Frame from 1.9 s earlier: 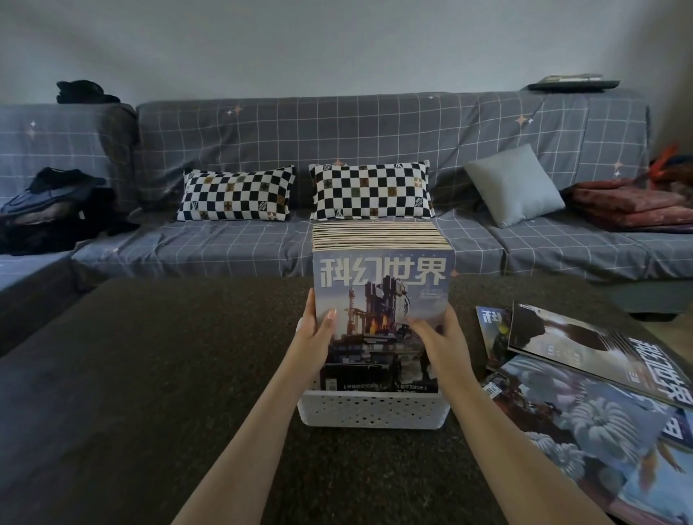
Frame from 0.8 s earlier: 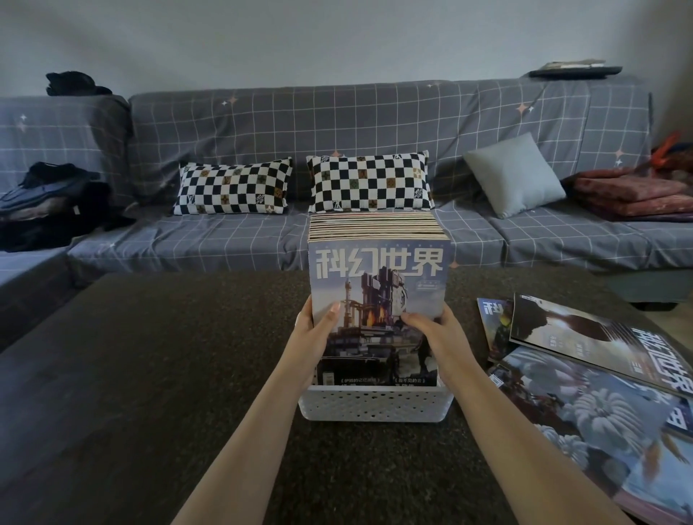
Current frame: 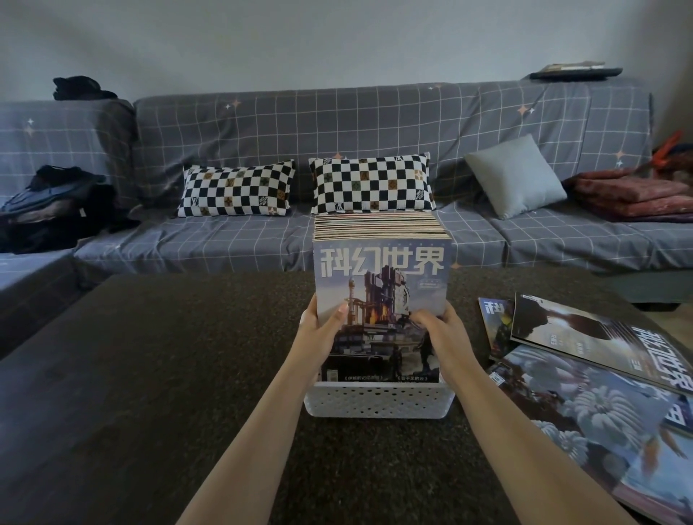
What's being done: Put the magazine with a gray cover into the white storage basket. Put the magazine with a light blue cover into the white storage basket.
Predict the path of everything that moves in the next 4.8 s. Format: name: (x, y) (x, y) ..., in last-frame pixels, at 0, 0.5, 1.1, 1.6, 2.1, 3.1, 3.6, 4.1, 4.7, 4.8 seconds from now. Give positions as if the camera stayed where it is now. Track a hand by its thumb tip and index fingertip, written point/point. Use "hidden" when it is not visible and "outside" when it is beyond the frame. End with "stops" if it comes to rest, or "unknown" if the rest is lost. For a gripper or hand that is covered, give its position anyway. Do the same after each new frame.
light blue magazine with white spiral shapes: (577, 411) (577, 411) (577, 411) (568, 413) (603, 430) (530, 343) (409, 271) (386, 303) (383, 319) (383, 320)
left hand: (348, 306)/(329, 292) (336, 327)/(322, 321) (530, 370)/(531, 362) (532, 371)/(507, 349) (570, 389)/(549, 389) (460, 331)/(448, 316) (351, 286)/(344, 276) (336, 322)/(329, 323) (332, 335)/(320, 331) (328, 334)/(321, 329)
right hand: (409, 312)/(416, 292) (436, 333)/(461, 304) (572, 401)/(569, 383) (615, 443)/(639, 428) (666, 455)/(691, 439) (620, 373)/(627, 340) (470, 293)/(480, 268) (434, 318)/(445, 312) (433, 331)/(444, 320) (433, 331)/(444, 316)

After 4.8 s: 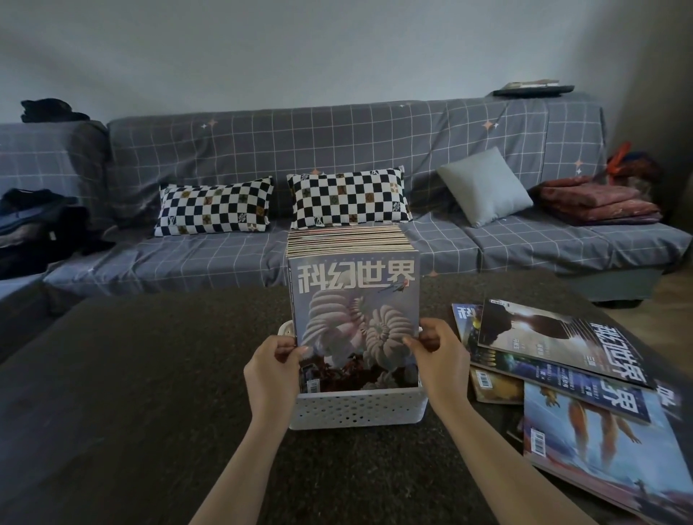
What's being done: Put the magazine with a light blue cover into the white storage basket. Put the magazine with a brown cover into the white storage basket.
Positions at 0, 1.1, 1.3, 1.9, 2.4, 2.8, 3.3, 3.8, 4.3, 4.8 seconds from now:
brown magazine with dark sphere cover: (560, 340) (560, 340) (560, 340) (560, 340) (562, 338) (562, 344) (613, 379) (577, 412) (477, 381) (364, 290)
left hand: (304, 346)/(297, 342) (300, 344)/(288, 330) (308, 343)/(289, 325) (473, 355)/(475, 347) (516, 348)/(505, 333) (517, 344)/(498, 328) (561, 392)/(522, 364) (553, 363)/(510, 319) (437, 318)/(427, 313) (308, 257)/(299, 245)
right hand: (405, 338)/(414, 323) (400, 333)/(410, 313) (402, 336)/(414, 313) (522, 364)/(531, 350) (605, 374)/(624, 373) (626, 372)/(666, 382) outside outside (580, 311)/(573, 308) (439, 234)/(437, 221)

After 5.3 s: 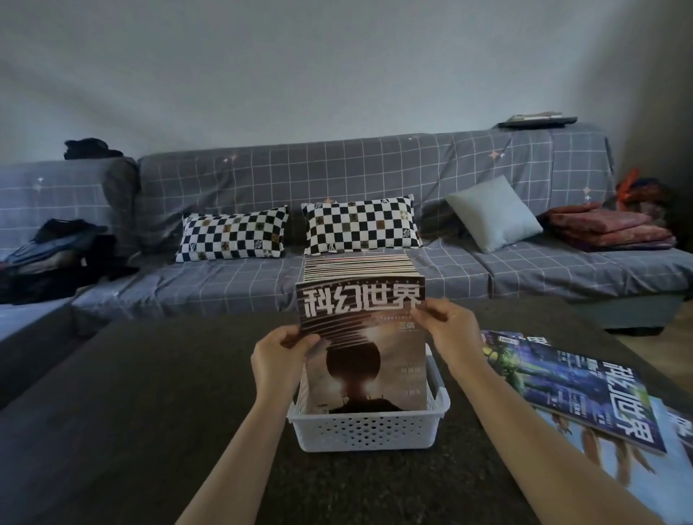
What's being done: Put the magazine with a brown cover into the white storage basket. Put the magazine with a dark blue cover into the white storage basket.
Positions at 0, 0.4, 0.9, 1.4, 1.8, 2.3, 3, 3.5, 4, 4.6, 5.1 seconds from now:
dark blue magazine with forest cover: (568, 384) (568, 384) (568, 384) (568, 384) (568, 384) (568, 384) (568, 380) (569, 394) (604, 396) (553, 453) (420, 355)
left hand: (317, 334)/(312, 330) (313, 330)/(308, 328) (309, 337)/(306, 330) (311, 351)/(299, 343) (322, 351)/(310, 339) (422, 368)/(421, 366) (517, 385)/(509, 373) (505, 391)/(485, 378) (554, 412)/(523, 377) (488, 372)/(485, 369) (358, 327)/(355, 324)
right hand: (410, 309)/(410, 302) (416, 317)/(418, 308) (416, 316)/(423, 305) (412, 347)/(423, 320) (412, 349)/(429, 325) (483, 376)/(481, 360) (621, 425)/(637, 424) (644, 418)/(652, 431) outside (648, 357)/(642, 356) (483, 338)/(478, 332)

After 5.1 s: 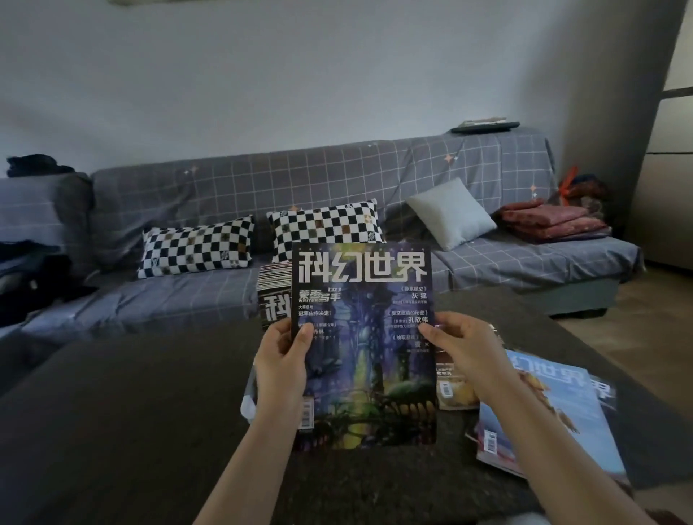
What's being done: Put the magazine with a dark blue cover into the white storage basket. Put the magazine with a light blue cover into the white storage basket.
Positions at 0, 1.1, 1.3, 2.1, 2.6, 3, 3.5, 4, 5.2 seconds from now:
dark blue magazine with forest cover: (364, 344) (324, 350) (322, 350) (321, 351) (323, 346) stops
light blue magazine with orange robot: (554, 413) (554, 413) (554, 413) (554, 413) (554, 413) (554, 413) (548, 415) (527, 370) (318, 311)
left hand: (307, 324)/(305, 322) (277, 353)/(269, 354) (274, 351)/(263, 351) (278, 362)/(261, 347) (380, 379)/(381, 373) (472, 405)/(468, 395) (505, 419)/(488, 409) (467, 383)/(465, 380) (272, 356)/(268, 347)
right hand: (418, 324)/(415, 320) (369, 343)/(378, 339) (368, 343)/(376, 340) (370, 357)/(376, 333) (437, 386)/(435, 364) (531, 416)/(528, 403) (561, 449)/(581, 433) (557, 413)/(592, 393) (361, 335)/(370, 327)

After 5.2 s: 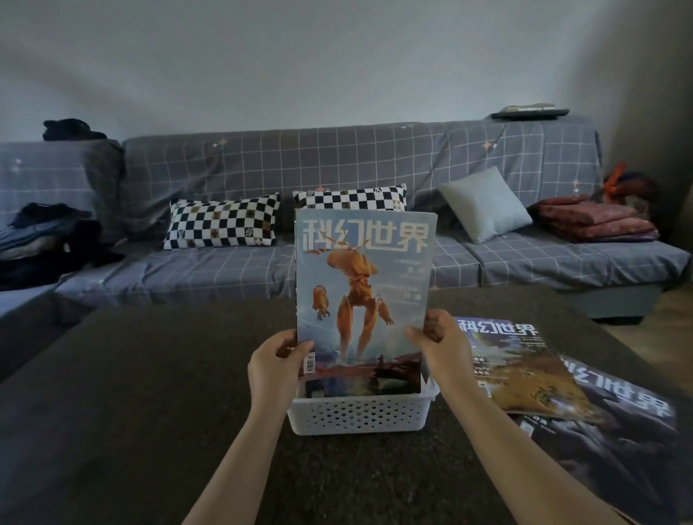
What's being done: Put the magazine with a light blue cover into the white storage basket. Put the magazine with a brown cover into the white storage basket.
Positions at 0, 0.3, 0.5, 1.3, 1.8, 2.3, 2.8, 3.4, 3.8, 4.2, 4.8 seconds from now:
light blue magazine with orange robot: (363, 298) (359, 321) (356, 335) (363, 342) (362, 334) (360, 331) (357, 330) (357, 333) (358, 332) (356, 336) (358, 330)
left hand: (308, 341)/(304, 330) (315, 361)/(307, 351) (314, 361)/(305, 357) (317, 361)/(307, 362) (329, 297)/(307, 270) (328, 289)/(314, 263) (327, 303)/(311, 281) (332, 318)/(314, 300) (332, 318)/(315, 299) (328, 328)/(297, 310) (443, 371)/(442, 366)
right hand: (404, 326)/(416, 319) (407, 346)/(414, 341) (407, 358)/(415, 347) (416, 361)/(422, 355) (383, 300)/(388, 274) (387, 291)/(395, 248) (384, 300)/(382, 285) (381, 320)/(385, 303) (378, 321)/(383, 303) (385, 331)/(390, 312) (481, 385)/(480, 372)

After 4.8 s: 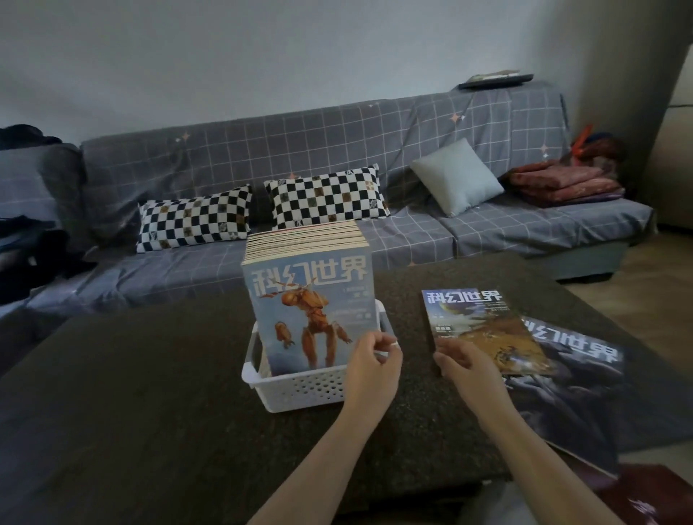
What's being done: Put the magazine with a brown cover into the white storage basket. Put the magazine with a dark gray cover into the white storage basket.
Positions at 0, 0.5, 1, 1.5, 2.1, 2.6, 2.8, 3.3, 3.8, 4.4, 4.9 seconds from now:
brown magazine with desert planet cover: (484, 330) (480, 327) (487, 335) (496, 307) (380, 269) (311, 289) (320, 312) (317, 322) stops
left hand: (397, 343)/(395, 338) (465, 358)/(463, 347) (465, 342)/(455, 342) (455, 335)/(451, 325) (324, 306)/(320, 290) (272, 322)/(267, 328) (275, 333)/(271, 339) (268, 339)/(258, 340) (264, 344)/(255, 335) (324, 353)/(316, 348) (473, 366)/(463, 353)
right hand: (434, 352)/(434, 339) (519, 358)/(523, 349) (532, 362)/(553, 357) (540, 355)/(535, 353) (427, 304)/(432, 287) (362, 306)/(363, 294) (364, 326)/(367, 317) (364, 329)/(377, 315) (360, 326)/(367, 310) (397, 344)/(403, 324) (533, 379)/(536, 368)

